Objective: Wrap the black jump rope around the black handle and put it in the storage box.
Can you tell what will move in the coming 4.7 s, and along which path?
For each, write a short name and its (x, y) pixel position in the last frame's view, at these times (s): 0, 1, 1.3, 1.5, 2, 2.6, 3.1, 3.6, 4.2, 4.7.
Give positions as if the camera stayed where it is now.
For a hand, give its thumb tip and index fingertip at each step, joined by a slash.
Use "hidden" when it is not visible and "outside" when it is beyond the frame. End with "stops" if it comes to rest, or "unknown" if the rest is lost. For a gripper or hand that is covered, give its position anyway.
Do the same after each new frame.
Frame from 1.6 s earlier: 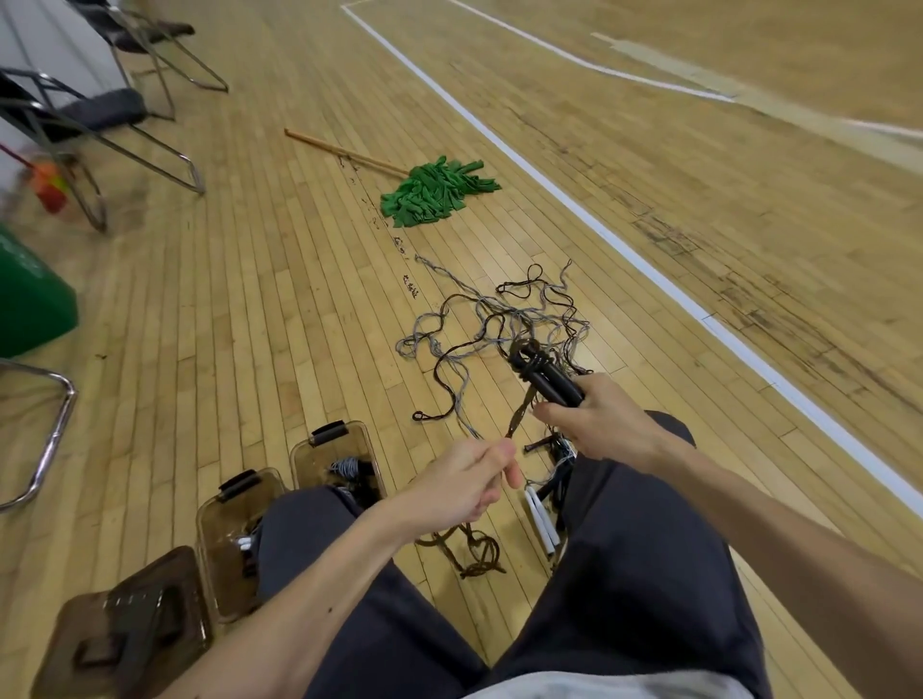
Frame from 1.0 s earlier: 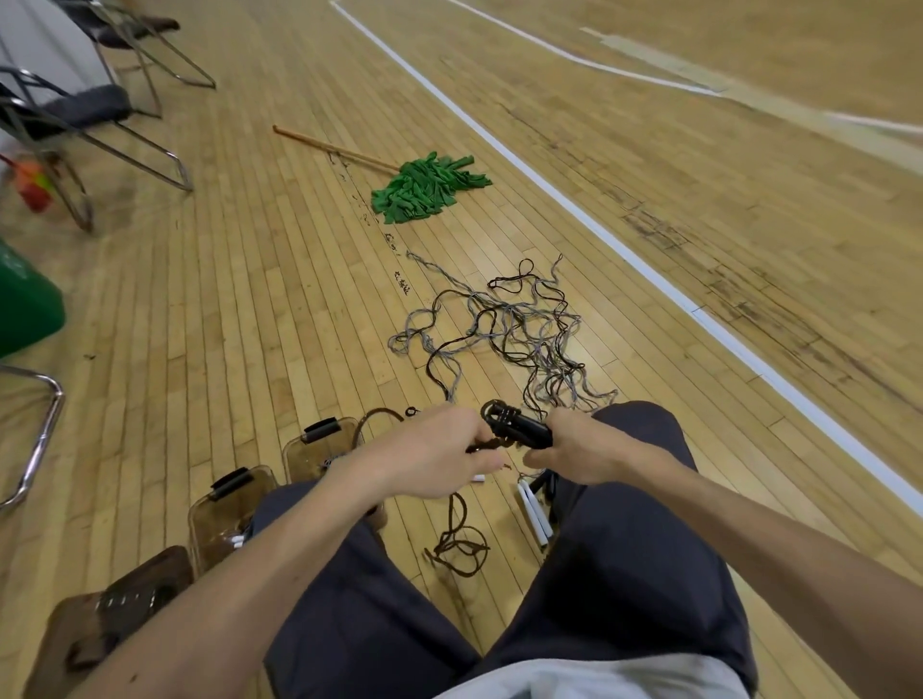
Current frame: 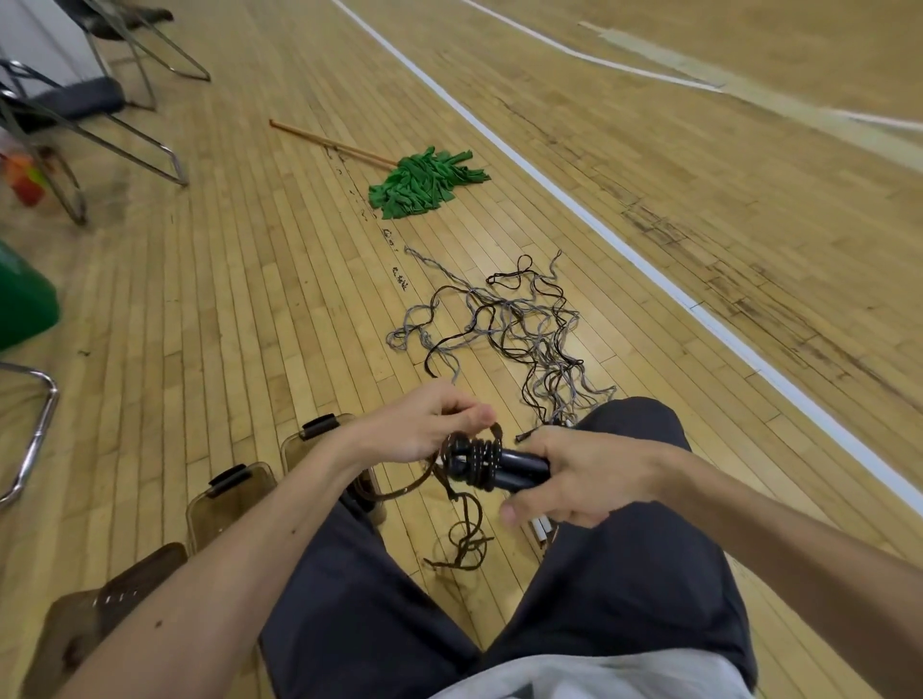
black jump rope with black handles: (490, 464) (531, 385) (511, 418) (518, 458) (476, 483) (488, 400) (542, 369) (537, 400) (462, 514) (465, 478)
left hand: (510, 410)/(462, 447) (502, 472)/(516, 471) (514, 467)/(496, 488) (506, 450)/(488, 454) (505, 426)/(479, 426) (483, 405)/(501, 420) (480, 444)/(479, 472) (495, 436)/(463, 469) (507, 405)/(477, 415) (493, 409)/(451, 422)
right hand: (503, 514)/(543, 494) (530, 430)/(544, 422) (518, 458)/(530, 455) (519, 493)/(532, 485) (484, 526)/(522, 518) (468, 434)/(495, 447) (525, 404)/(546, 403) (531, 437)/(547, 428) (483, 553)/(506, 538) (461, 529)/(500, 516)

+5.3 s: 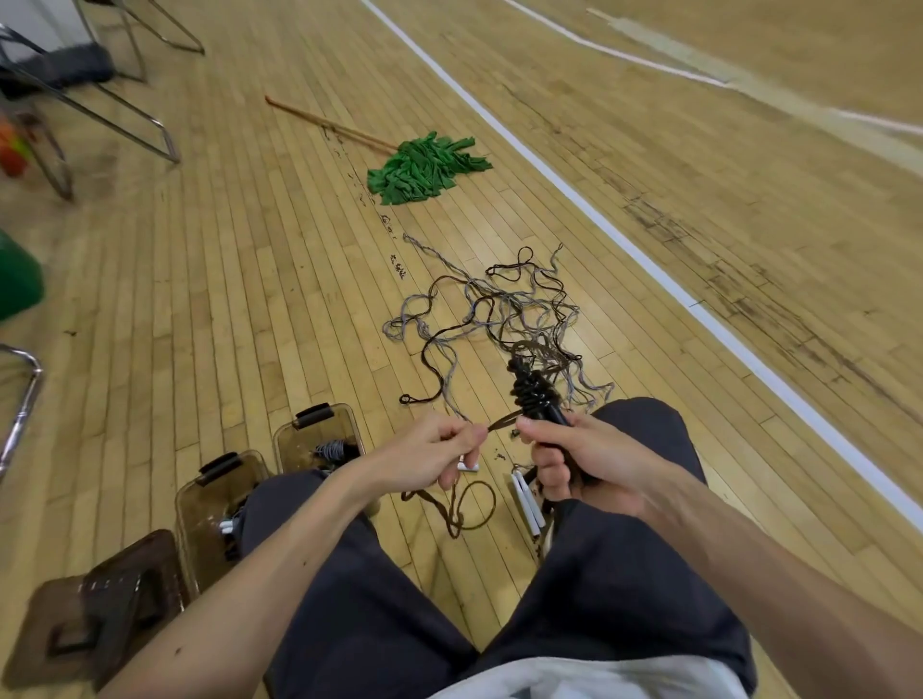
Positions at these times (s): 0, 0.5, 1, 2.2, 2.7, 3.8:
black jump rope with black handles: (537, 395) (527, 393) (510, 429) (486, 394) (504, 390) (498, 461)
left hand: (489, 423)/(477, 464) (487, 467)/(496, 471) (524, 452)/(466, 471) (476, 408)/(473, 443) (490, 428)/(493, 467) (539, 421)/(470, 427)
right hand: (511, 428)/(529, 438) (522, 419)/(527, 432) (516, 457)/(530, 468) (488, 445)/(493, 452) (504, 424)/(518, 432) (515, 486)/(534, 490)

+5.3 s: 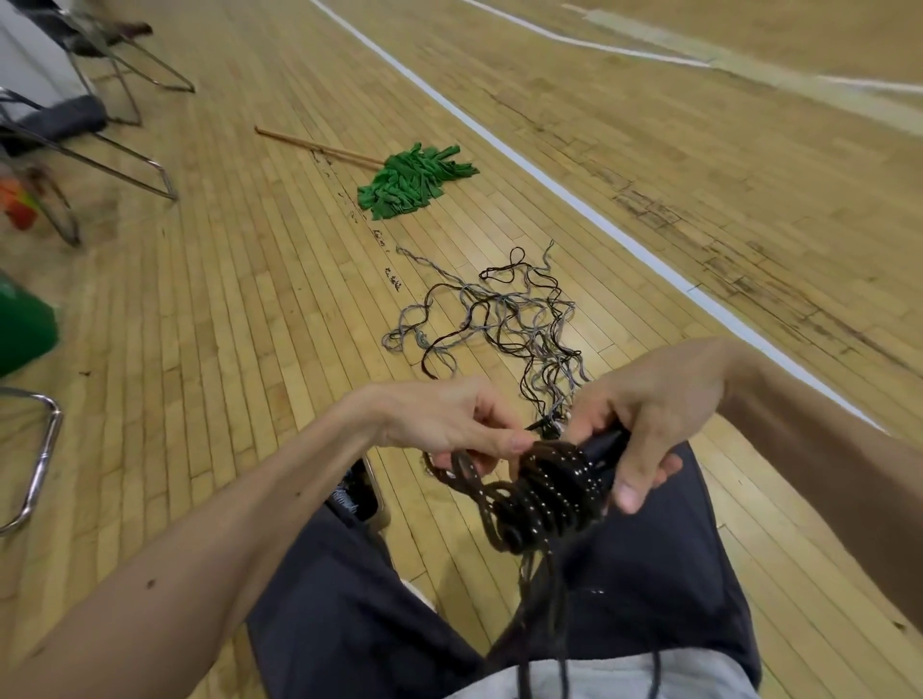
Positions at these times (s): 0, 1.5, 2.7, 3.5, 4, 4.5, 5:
black jump rope with black handles: (555, 490) (501, 470) (504, 320) (529, 364) (475, 486) (431, 349) (460, 318)
left hand: (536, 444)/(528, 473) (481, 371)/(447, 401) (472, 403)/(469, 420) (497, 427)/(488, 430) (476, 387)/(446, 380) (420, 377)/(419, 389) (455, 366)/(450, 407)
right hand: (604, 509)/(588, 509) (535, 475)/(544, 464) (506, 361)/(517, 372) (536, 387)/(550, 394) (508, 496)/(529, 494) (441, 397)/(453, 403) (479, 353)/(485, 362)

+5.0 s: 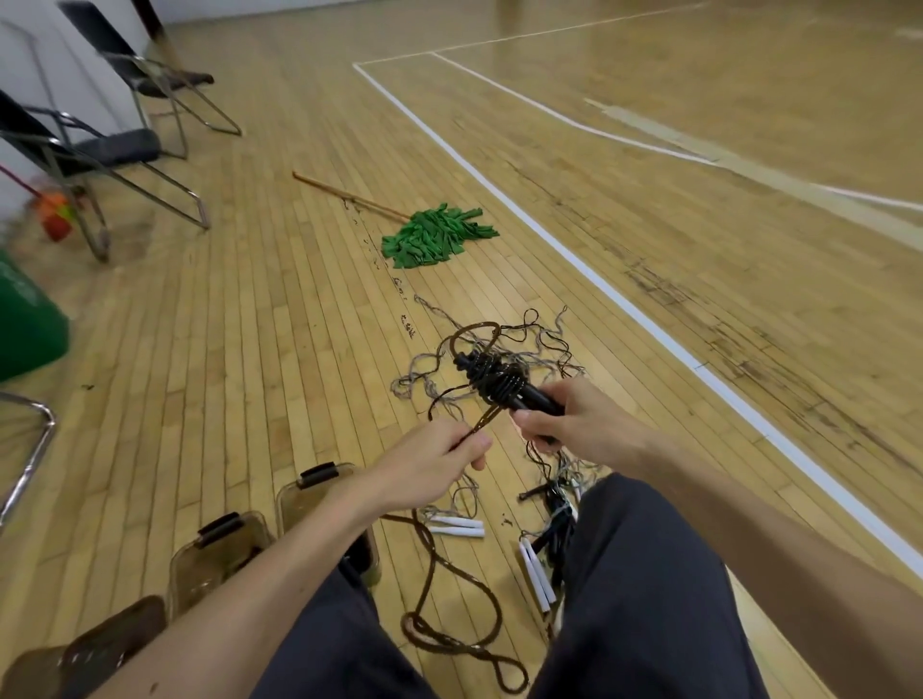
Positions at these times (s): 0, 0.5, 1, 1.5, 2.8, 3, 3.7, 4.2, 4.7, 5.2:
black jump rope with black handles: (500, 380) (502, 422) (510, 522) (474, 513) (526, 430) (501, 493) (465, 512) (478, 539) (503, 376) (514, 410)
left hand: (492, 427)/(483, 468) (497, 444)/(474, 430) (509, 502)/(452, 452) (526, 461)/(465, 465) (514, 452)/(497, 445) (514, 442)/(485, 425) (480, 435)/(433, 416) (475, 444)/(429, 455) (490, 469)/(464, 486) (480, 463)/(468, 457)
right hand: (516, 417)/(522, 426) (511, 441)/(517, 448) (544, 531)/(565, 536) (519, 561)/(522, 563) (538, 455)/(546, 461) (528, 511)/(554, 520) (492, 522)/(526, 561) (519, 537)/(539, 568) (517, 409)/(505, 426) (512, 432)/(516, 448)

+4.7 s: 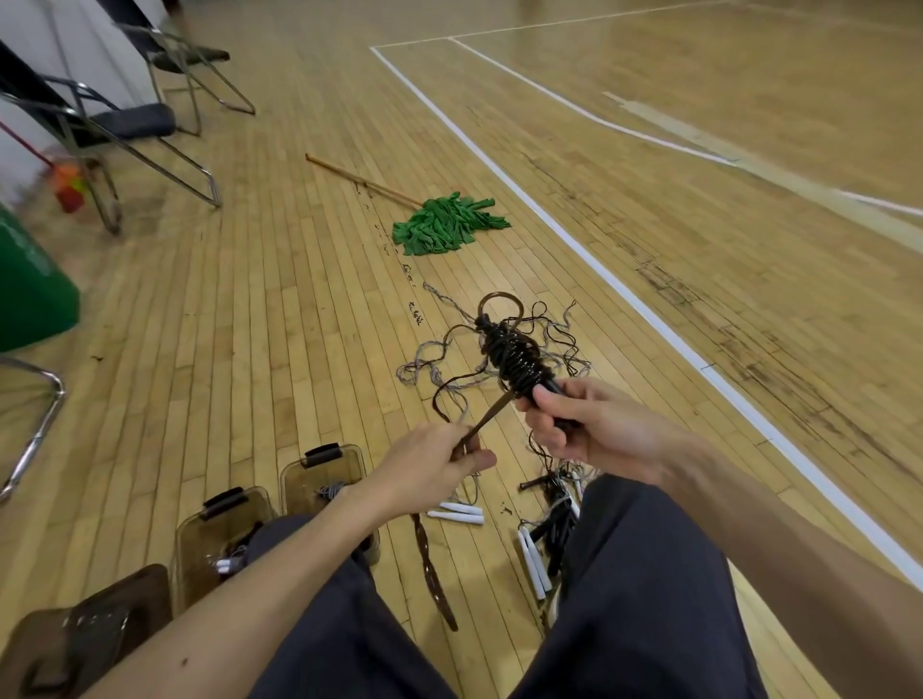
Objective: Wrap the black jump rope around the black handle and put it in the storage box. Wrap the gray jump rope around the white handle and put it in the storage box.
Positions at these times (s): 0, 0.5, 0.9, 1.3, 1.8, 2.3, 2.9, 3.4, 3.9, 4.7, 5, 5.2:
black jump rope with black handles: (518, 360) (525, 396) (483, 476) (480, 567) (480, 379) (489, 376) (313, 433) (183, 536) (243, 591) (238, 597) stops
left hand: (499, 452)/(473, 468) (490, 446)/(478, 440) (518, 467)/(482, 426) (525, 515)/(488, 463) (486, 404)/(502, 441) (463, 384)/(497, 398) (267, 416)/(340, 423) (191, 534)/(198, 540) (233, 581)/(238, 600) (311, 474)/(310, 489) (413, 486)/(413, 488) (427, 508)/(418, 486)
right hand: (531, 393)/(518, 409) (523, 417)/(526, 433) (502, 495)/(523, 510) (517, 578)/(559, 581) (522, 407)/(518, 460) (488, 392)/(506, 426) (308, 455)/(330, 452) (194, 544)/(224, 546) (249, 587)/(239, 585) (353, 499)/(342, 506) (454, 508)/(453, 512) (460, 517)/(442, 512)

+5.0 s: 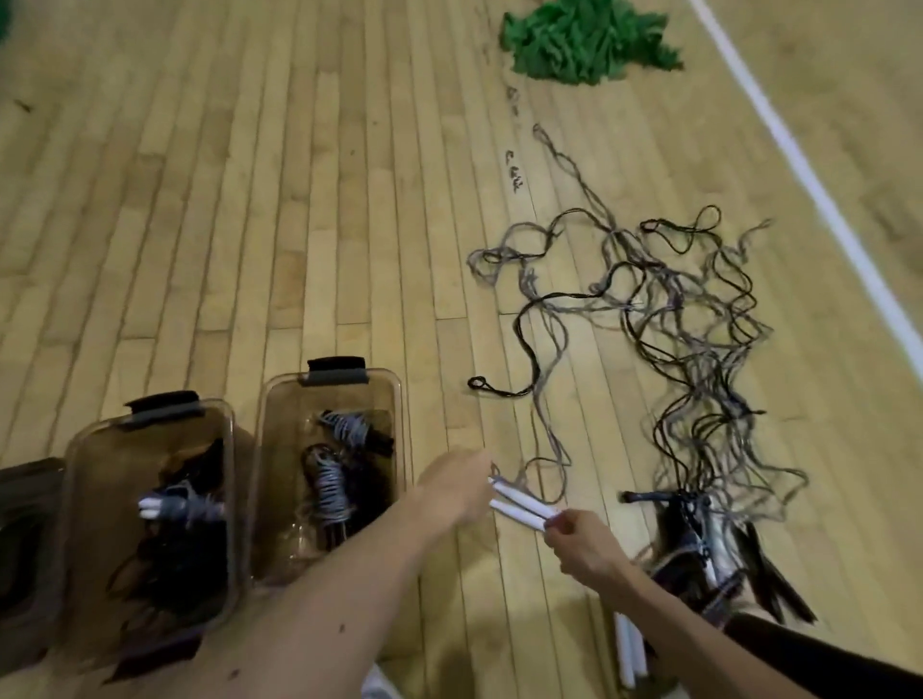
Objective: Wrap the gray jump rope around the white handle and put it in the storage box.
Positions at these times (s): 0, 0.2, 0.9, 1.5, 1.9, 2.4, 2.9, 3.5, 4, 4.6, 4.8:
left hand: (490, 486)/(487, 483) (489, 499)/(479, 455) (524, 455)/(519, 475) unknown
right hand: (549, 537)/(542, 539) (545, 538)/(513, 516) (544, 538)/(553, 525) unknown

